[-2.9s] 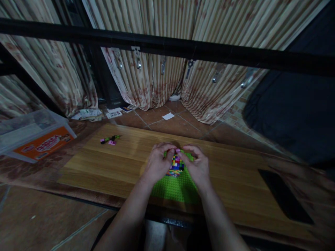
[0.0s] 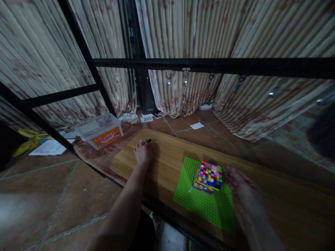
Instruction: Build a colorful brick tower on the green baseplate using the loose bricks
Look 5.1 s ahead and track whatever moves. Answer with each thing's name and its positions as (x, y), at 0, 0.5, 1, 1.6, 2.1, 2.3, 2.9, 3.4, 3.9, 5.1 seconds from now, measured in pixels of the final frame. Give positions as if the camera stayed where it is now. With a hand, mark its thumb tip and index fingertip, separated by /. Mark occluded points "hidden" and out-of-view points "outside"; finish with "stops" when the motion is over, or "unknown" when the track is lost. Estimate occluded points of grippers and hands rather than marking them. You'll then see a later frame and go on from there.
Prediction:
pink brick: hidden (194, 156) (208, 158) (214, 161) (213, 159) (214, 162) (210, 163) stops
pink brick: (151, 145) (151, 145) (151, 145) (151, 145) (151, 145) (151, 145) (151, 145) (151, 145) (151, 145) (193, 156)
left hand: (151, 146)/(151, 145) (191, 156)/(193, 153) (205, 160)/(211, 158) (211, 163)/(219, 160) (211, 159)/(214, 162) (214, 160)/(214, 167) (207, 159)/(210, 160) (209, 161)/(211, 164) (207, 158)/(209, 159) (192, 156)/(195, 156)
right hand: (229, 169)/(229, 169) (231, 166)/(229, 167) (229, 165)/(225, 165) (215, 164)/(210, 162) (214, 165)/(214, 157) (212, 164)/(209, 159) (211, 166)/(207, 162) (212, 163)/(208, 161) (216, 161)/(214, 158) (233, 165)/(231, 165)

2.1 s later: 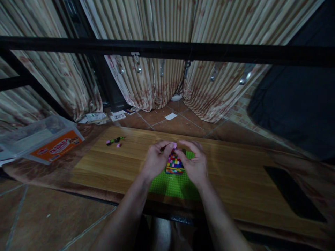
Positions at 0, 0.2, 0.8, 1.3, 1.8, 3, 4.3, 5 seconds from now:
pink brick: (118, 145) (118, 145) (118, 145) (118, 145) (118, 145) (160, 147) (171, 149) (172, 150)
left hand: (174, 145)/(178, 148) (176, 146)/(178, 152) (173, 147)/(176, 147) (175, 147)/(178, 150) (173, 145)/(175, 146) (159, 147)/(162, 146) (172, 150)/(176, 149) (107, 148)/(104, 141)
right hand: (177, 150)/(177, 143) (176, 150)/(173, 146) (177, 151)/(174, 149) (177, 149)/(175, 148) (180, 146)/(180, 144) (194, 146)/(194, 147) (174, 148)/(173, 146) (194, 148)/(195, 147)

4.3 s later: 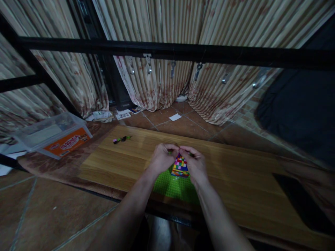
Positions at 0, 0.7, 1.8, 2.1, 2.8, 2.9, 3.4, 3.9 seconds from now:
black brick: (124, 138) (124, 138) (147, 146) (160, 148) hidden hidden hidden (175, 154)
left hand: (179, 152)/(183, 152) (115, 147)/(112, 140) (142, 150)/(142, 147) (145, 155)/(146, 153) (161, 149)/(163, 151) (160, 149)/(162, 150) (178, 154)/(177, 153) (180, 156)/(177, 150)
right hand: (181, 151)/(180, 148) (201, 152)/(202, 151) (200, 152)/(199, 151) (200, 152)/(199, 151) (202, 151)/(201, 151) (204, 151)/(202, 150) (204, 150)/(201, 150) (199, 151)/(195, 150)

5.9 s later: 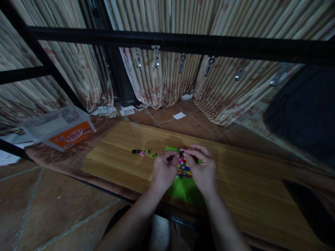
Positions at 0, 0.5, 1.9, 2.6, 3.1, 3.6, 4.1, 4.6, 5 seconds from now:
lime green brick: (154, 156) (154, 156) (154, 156) (174, 152) (181, 157) (182, 155) (184, 162) (181, 157) (181, 157)
left hand: (179, 155)/(182, 156) (183, 153)/(181, 151) (151, 158)/(157, 155) (176, 156)/(176, 150) (181, 155)/(181, 165) (183, 156)/(182, 164) (184, 159)/(181, 169) (177, 151)/(176, 156) (180, 154)/(179, 157)
right hand: (186, 154)/(183, 151) (184, 154)/(186, 151) (208, 152)/(210, 151) (202, 152)/(201, 149) (184, 162)/(180, 154) (182, 159)/(183, 156) (183, 165)/(177, 158) (180, 161)/(181, 155) (184, 160)/(185, 152)

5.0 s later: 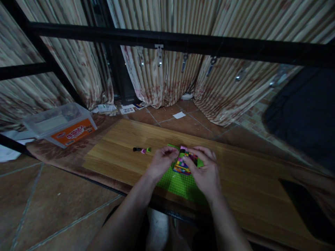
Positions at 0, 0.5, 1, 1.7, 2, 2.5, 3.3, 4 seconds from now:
black brick: (139, 149) (139, 149) (139, 149) (139, 149) (138, 147) (187, 157) (206, 152) (196, 155)
black brick: (135, 149) (135, 149) (135, 149) (134, 151) (134, 146) (184, 162) (176, 156) (172, 155)
left hand: (181, 152)/(180, 155) (183, 153)/(181, 154) (180, 152)/(177, 153) (140, 153)/(141, 148) (142, 148)/(144, 148) (188, 156)/(187, 157) (177, 148)/(178, 151) (175, 147)/(174, 150)
right hand: (185, 157)/(186, 150) (183, 154)/(189, 144) (182, 153)/(191, 142) (204, 151)/(207, 147) (208, 150)/(210, 146) (190, 161)/(186, 149) (205, 155)/(206, 152) (196, 156)/(197, 154)

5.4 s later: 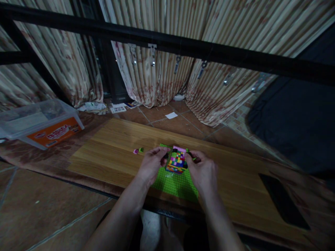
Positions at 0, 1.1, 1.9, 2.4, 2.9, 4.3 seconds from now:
black brick: (165, 157) (166, 156) (166, 155) (166, 155) (177, 150) (190, 160)
left hand: (171, 149)/(170, 151) (169, 149)/(170, 151) (170, 148)/(169, 150) (170, 147)/(170, 151) (178, 152)/(178, 147) (158, 143)/(158, 145)
right hand: (187, 154)/(188, 153) (190, 150)/(190, 146) (187, 151)/(184, 150) (189, 152)/(185, 150) (199, 156)/(197, 150) (189, 163)/(190, 157)

